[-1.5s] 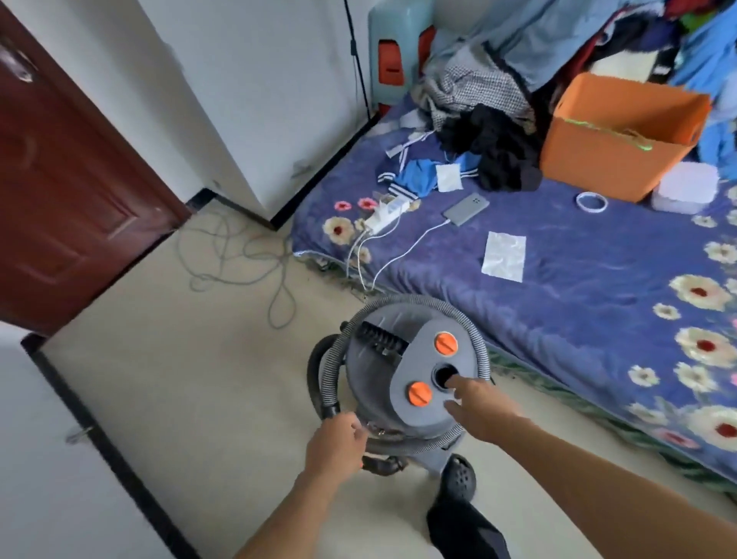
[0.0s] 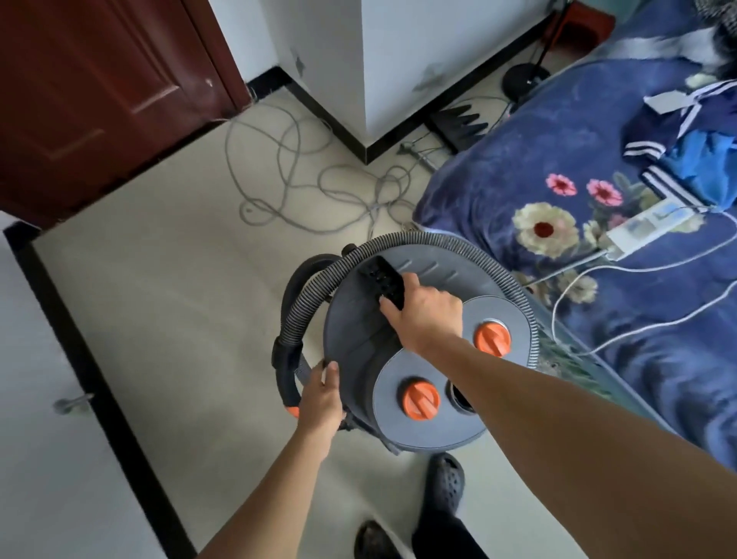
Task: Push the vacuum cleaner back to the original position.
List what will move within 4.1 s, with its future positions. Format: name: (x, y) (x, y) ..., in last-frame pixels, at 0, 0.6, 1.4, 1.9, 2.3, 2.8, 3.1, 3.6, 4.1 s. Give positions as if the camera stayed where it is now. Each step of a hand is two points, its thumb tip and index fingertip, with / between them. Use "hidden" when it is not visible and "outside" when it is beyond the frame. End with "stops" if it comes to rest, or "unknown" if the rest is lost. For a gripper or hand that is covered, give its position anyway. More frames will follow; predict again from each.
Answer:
gray canister vacuum cleaner with hose: (420, 340) (337, 212) (304, 148) (313, 134) (319, 105) (346, 53) (380, 49) (400, 43) (424, 41)
left hand: (332, 359)/(335, 358) (253, 216)/(265, 228) (236, 131)/(244, 159) (245, 145)/(262, 161) (264, 111)/(280, 137) (305, 40)/(307, 70) (345, 22)/(346, 50) (369, 12)/(364, 24) outside/(390, 17)
right hand: (384, 293)/(407, 279) (309, 159)/(332, 167) (299, 100)/(312, 120) (301, 84)/(308, 86) (316, 65)/(321, 58) (362, 18)/(365, 5) (398, 21)/(404, 9) (418, 25)/(436, 47) (443, 22)/(447, 54)

